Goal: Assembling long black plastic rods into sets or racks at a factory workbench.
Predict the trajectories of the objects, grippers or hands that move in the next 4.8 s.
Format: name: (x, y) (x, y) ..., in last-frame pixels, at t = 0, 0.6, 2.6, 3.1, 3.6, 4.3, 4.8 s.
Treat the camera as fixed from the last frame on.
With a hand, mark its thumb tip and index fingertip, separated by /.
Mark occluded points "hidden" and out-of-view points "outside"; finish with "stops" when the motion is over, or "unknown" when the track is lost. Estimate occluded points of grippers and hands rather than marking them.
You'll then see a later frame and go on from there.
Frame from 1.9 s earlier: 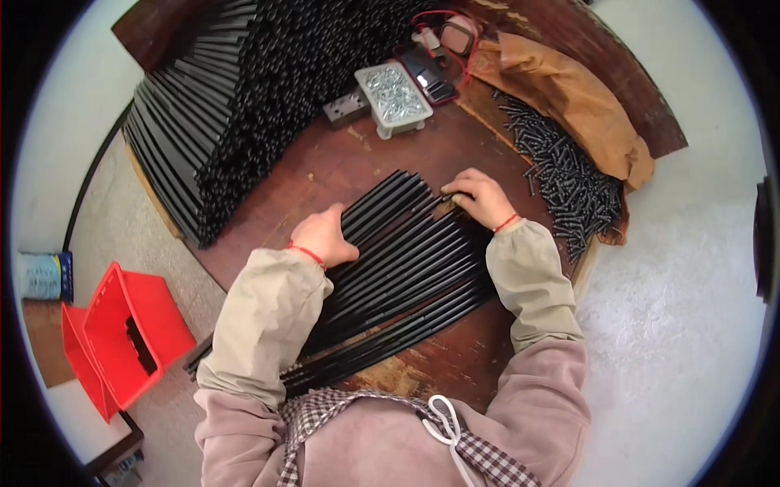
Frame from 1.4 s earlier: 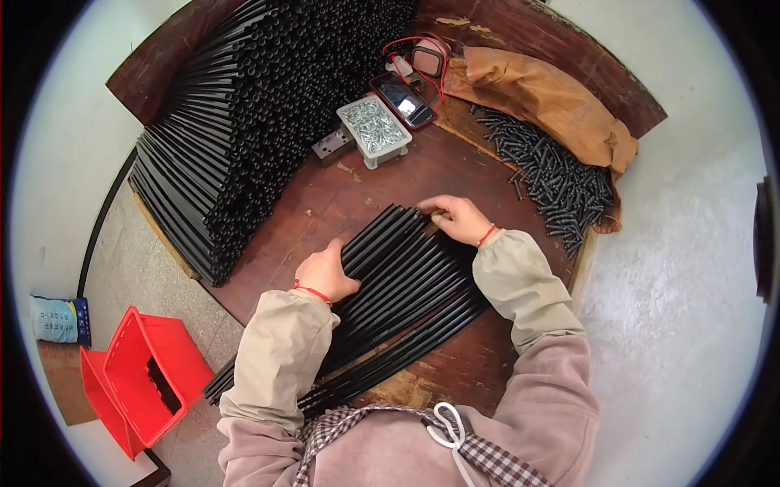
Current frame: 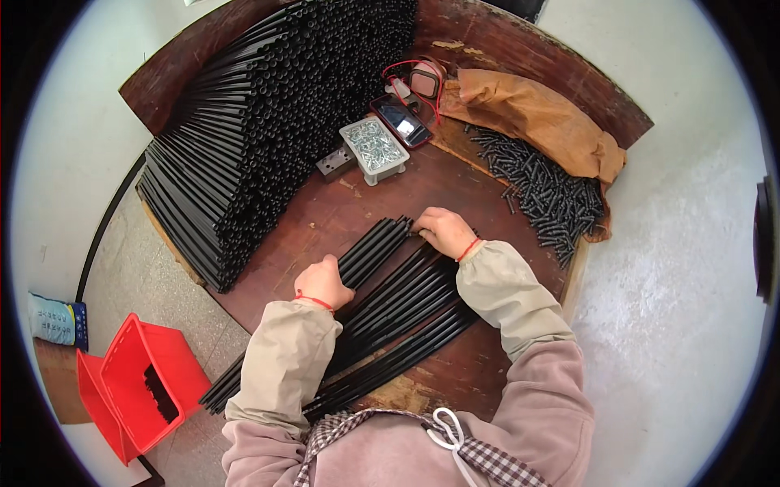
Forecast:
bundle of long black rods: (349, 270) (346, 266) (351, 267) (356, 269) (377, 260) stops
small black plastic plug: hidden hidden hidden hidden (467, 183) (467, 183) (462, 214)
left hand: (343, 293)/(329, 274) (346, 291)/(330, 276) (343, 289)/(331, 271) (344, 292)/(331, 275) (366, 278)/(356, 261) (376, 278)/(365, 248) (377, 284)/(365, 250)
right hand: (425, 232)/(419, 230) (419, 229)/(414, 224) (421, 229)/(414, 227) (511, 208)/(512, 204) (472, 216)/(463, 211) (454, 226)/(448, 217) (456, 224)/(450, 218)

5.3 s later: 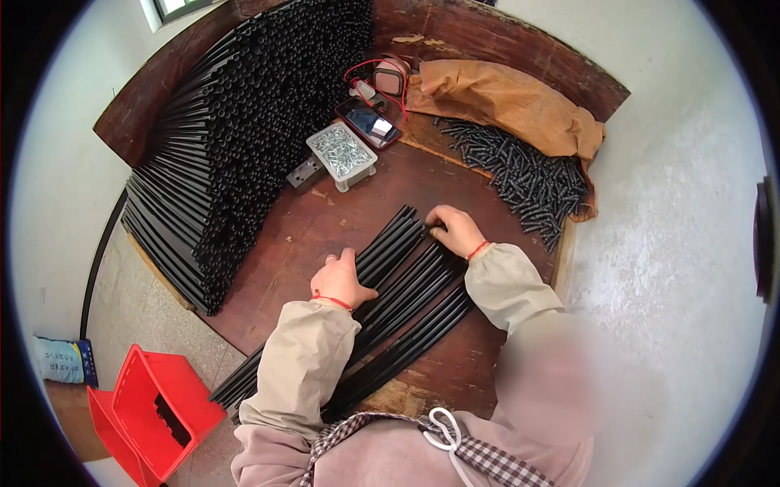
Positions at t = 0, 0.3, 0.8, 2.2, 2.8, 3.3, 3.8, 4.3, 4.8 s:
bundle of long black rods: (366, 265) (363, 264) (362, 266) (362, 265) (359, 259) (361, 260) (373, 262) (379, 252) (372, 246)
left hand: (368, 294)/(350, 259) (369, 294)/(348, 259) (369, 294)/(348, 259) (367, 291)/(347, 255) (365, 288)/(344, 251) (366, 288)/(345, 251) (359, 278)/(350, 257) stops
right hand: (434, 234)/(430, 228) (437, 228)/(431, 223) (435, 231)/(428, 226) (437, 230)/(429, 224) (435, 224)/(427, 219) (434, 227)/(422, 216) (438, 217)/(428, 199) (434, 201)/(426, 193) (407, 179)/(397, 176)

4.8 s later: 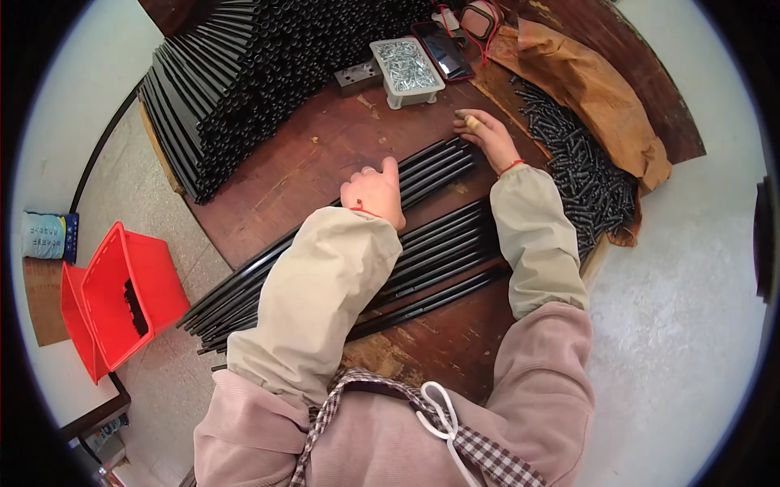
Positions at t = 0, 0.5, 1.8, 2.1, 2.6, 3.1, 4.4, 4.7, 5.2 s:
bundle of long black rods: (406, 180) (355, 223) (418, 178) (418, 174) (166, 56) (89, 168) (249, 113) (260, 101) (261, 99)
left hand: (381, 206)/(382, 181) (391, 198)/(391, 178) (394, 204)/(391, 175) (392, 205)/(388, 175) (121, 139)/(93, 94) (74, 207)/(46, 177) (236, 81)/(244, 67) (250, 75)/(257, 60) (216, 81)/(231, 52)
right hand: (467, 125)/(456, 118) (485, 115)/(460, 103) (435, 179)/(414, 182) (421, 161)/(406, 160) (95, 79)/(84, 112) (40, 208)/(44, 196) (229, 84)/(243, 79) (197, 93)/(222, 87) (236, 111)/(262, 56)

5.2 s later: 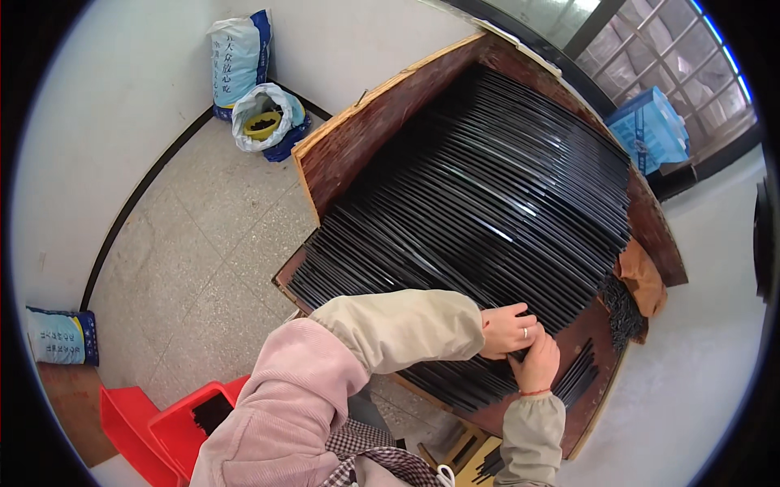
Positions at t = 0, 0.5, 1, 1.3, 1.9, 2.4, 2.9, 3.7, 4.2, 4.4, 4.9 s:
bundle of long black rods: (451, 298) (424, 332) (440, 314) (440, 314) (440, 314) (440, 314) (440, 314) (440, 314) hidden hidden hidden
bundle of long black rods: (570, 382) (570, 382) (570, 382) (570, 382) (570, 382) (570, 382) (570, 382) (570, 382) (570, 382) (570, 382) (547, 419)
left hand: (511, 347)/(531, 333) (450, 319)/(469, 284) (456, 302)/(472, 266) (456, 327)/(480, 313) (463, 335)/(484, 324) (463, 344)/(481, 342) (460, 341)/(476, 342) (486, 324)/(508, 304) (472, 403)/(492, 394) (467, 444)/(462, 438) (499, 451)/(497, 443)
right hand: (512, 357)/(536, 325) (516, 369)/(552, 348) (553, 365)/(550, 338) (549, 368)/(548, 337) (545, 373)/(545, 342) (543, 375)/(542, 344) (537, 374)/(539, 344) (558, 357)/(561, 324) (550, 439)/(548, 435) (522, 459)/(511, 458) (506, 437)/(498, 442)

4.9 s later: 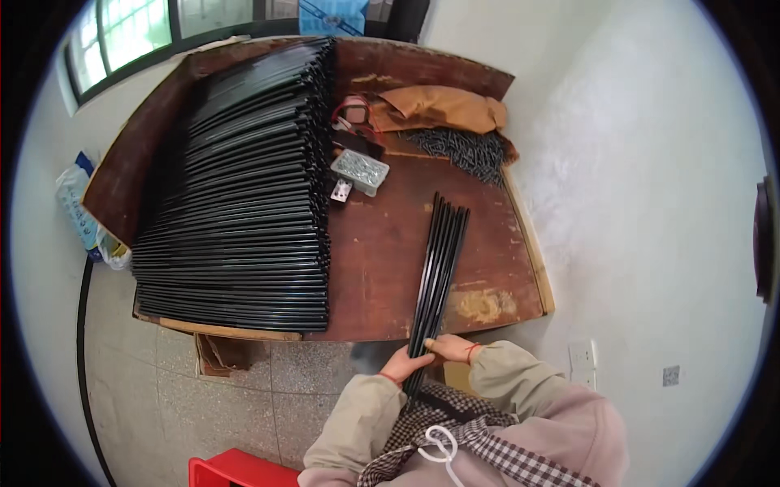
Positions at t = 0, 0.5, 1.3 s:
bundle of long black rods: (435, 286) (415, 286) (410, 272)
left hand: (432, 358)/(428, 353) (419, 364)/(416, 365) (338, 479)/(334, 477)
right hand: (429, 340)/(432, 352) (438, 306)/(398, 289) (448, 279)/(406, 260)

